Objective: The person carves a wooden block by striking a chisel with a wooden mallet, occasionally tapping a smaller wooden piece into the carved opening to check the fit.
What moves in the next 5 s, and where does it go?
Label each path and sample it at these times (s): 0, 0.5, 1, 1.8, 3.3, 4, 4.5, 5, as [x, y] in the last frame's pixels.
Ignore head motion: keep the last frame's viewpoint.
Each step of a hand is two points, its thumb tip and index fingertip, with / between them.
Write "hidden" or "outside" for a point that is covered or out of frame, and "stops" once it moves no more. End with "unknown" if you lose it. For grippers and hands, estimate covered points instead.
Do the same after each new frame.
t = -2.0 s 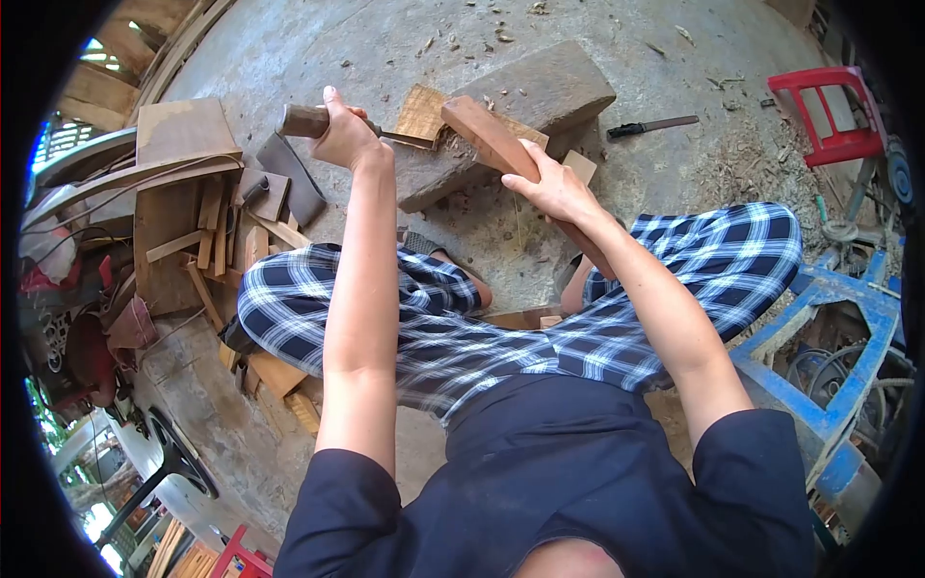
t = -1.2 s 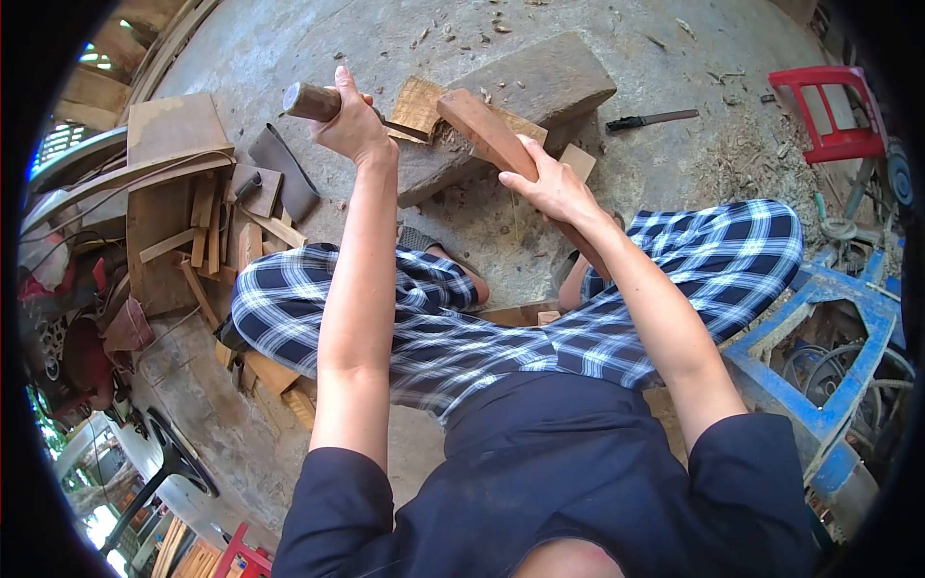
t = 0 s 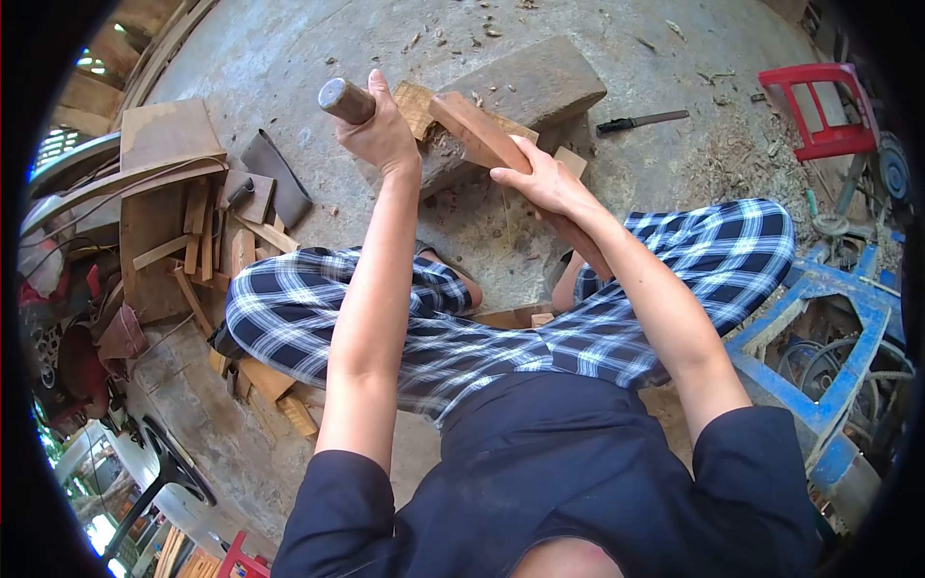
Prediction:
wood-handled chisel: [361, 108] [341, 113] [343, 109] [349, 106] [336, 120] [335, 103] [345, 96] [370, 95]
long reddish wooden mallet stick: [519, 165] [517, 167] [516, 167] [517, 166] [497, 130] [525, 171] [525, 173] [479, 43]
left hand: [375, 74]/[378, 93] [350, 73]/[355, 98] [353, 70]/[360, 96] [363, 68]/[367, 93] [355, 81]/[348, 101] [347, 67]/[345, 87] [364, 60]/[360, 79] [394, 62]/[387, 78]
right hand: [493, 174]/[510, 136] [493, 178]/[512, 138] [494, 179]/[511, 138] [492, 169]/[507, 135] [460, 134]/[471, 81] [502, 180]/[518, 146] [499, 179]/[518, 144] [375, 39]/outside

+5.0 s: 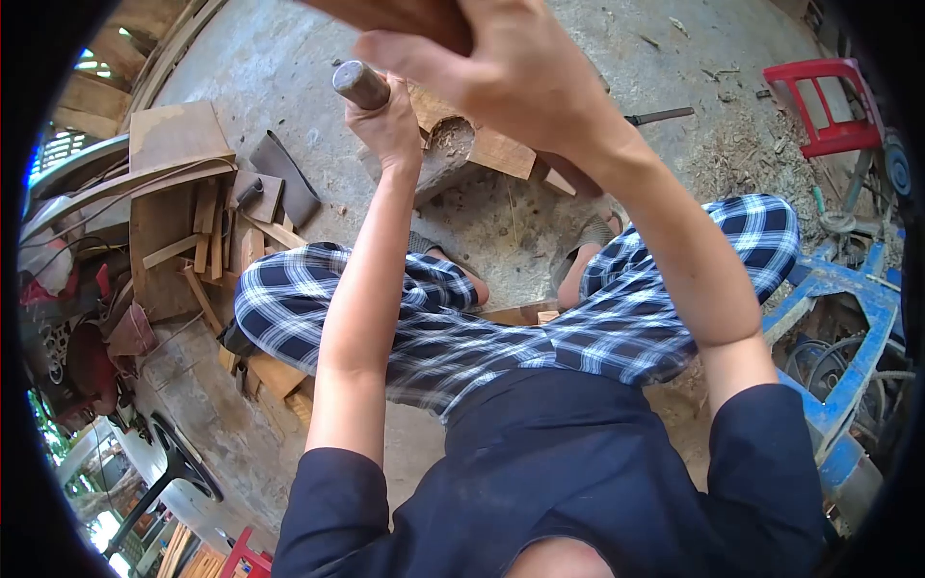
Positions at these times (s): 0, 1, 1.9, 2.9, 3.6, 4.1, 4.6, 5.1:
wood-handled chisel: [374, 95] [355, 110] [326, 135] [358, 101] [360, 100] [372, 100] [367, 110] [354, 112]
long reddish wooden mallet stick: [470, 43] [439, 98] [529, 173] [530, 173] [530, 171] [531, 169] [431, 90] [408, 76]
left hand: [397, 63]/[390, 79] [389, 80]/[376, 74] [301, 103]/[304, 119] [380, 68]/[373, 85] [384, 68]/[379, 84] [394, 69]/[388, 87] [401, 79]/[386, 75] [394, 80]/[382, 75]
right hand: [369, 43]/outside [419, 122]/[408, 50] [511, 186]/[527, 142] [510, 187]/[526, 140] unknown

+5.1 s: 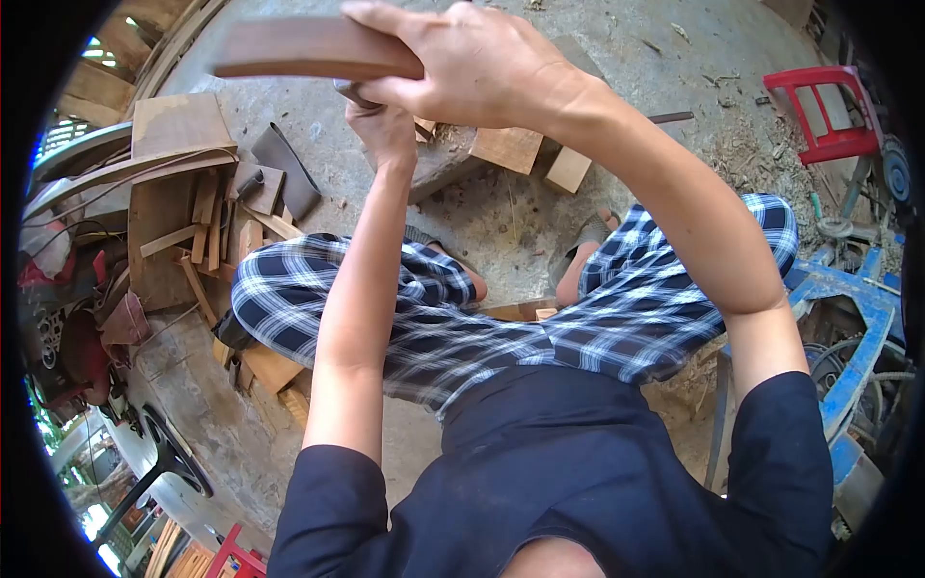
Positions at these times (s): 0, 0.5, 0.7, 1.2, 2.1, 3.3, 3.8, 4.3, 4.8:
wood-handled chisel: [361, 100] [337, 86] [365, 102] [352, 97] [369, 104] [376, 83] [400, 88] [378, 102] [364, 118]
long reddish wooden mallet stick: [419, 61] [399, 63] [417, 76] [411, 76] [452, 94] [536, 174] [528, 114] [439, 46] [539, 149]
wooden block with carved hollow: [481, 140] [481, 140] [481, 140] [481, 140] [481, 140] [472, 111] [469, 120] stops
left hand: [402, 70]/[390, 65] [398, 73]/[385, 64] [399, 64]/[390, 58] [406, 76]/[392, 66] [403, 77]/[391, 74] [399, 52]/[393, 75] [429, 60]/[415, 74] [422, 73]/[403, 62] [350, 78]/[344, 95]
right hand: [375, 81]/[355, 14] [348, 94]/[335, 6] [384, 99]/[362, 29] [368, 109]/[345, 19] [437, 117]/[412, 46] [514, 186]/[520, 153] [489, 104]/[503, 62] [389, 74]/outside [507, 147]/[519, 114]

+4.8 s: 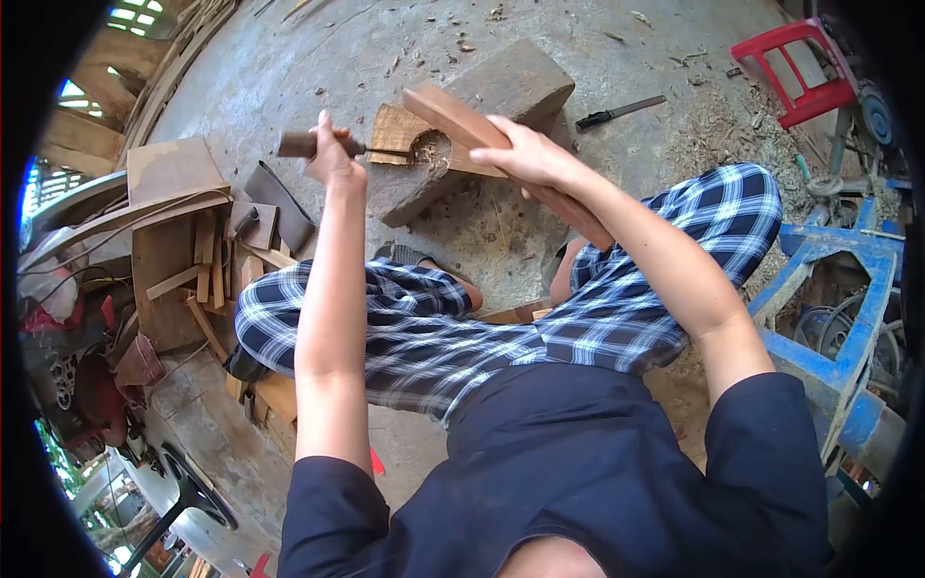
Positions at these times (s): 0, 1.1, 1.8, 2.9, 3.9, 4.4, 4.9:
wood-handled chisel: [341, 147] [387, 117] [337, 154] [351, 96] [353, 94] [353, 93] [372, 93]
long reddish wooden mallet stick: [506, 153] [453, 72] [515, 167] [512, 170] [511, 170] [511, 170] [457, 48]
left hand: [324, 111]/[320, 128] [412, 94]/[400, 103] [325, 118]/[327, 135] [371, 66]/[365, 81] [373, 64]/[367, 79] [376, 64]/[369, 79] [399, 68]/[389, 79]
right hand: [473, 156]/[484, 123] [398, 96]/[404, 17] [494, 178]/[506, 147] [495, 182]/[506, 146] [495, 184]/[507, 148] [495, 184]/[507, 149] [362, 34]/outside

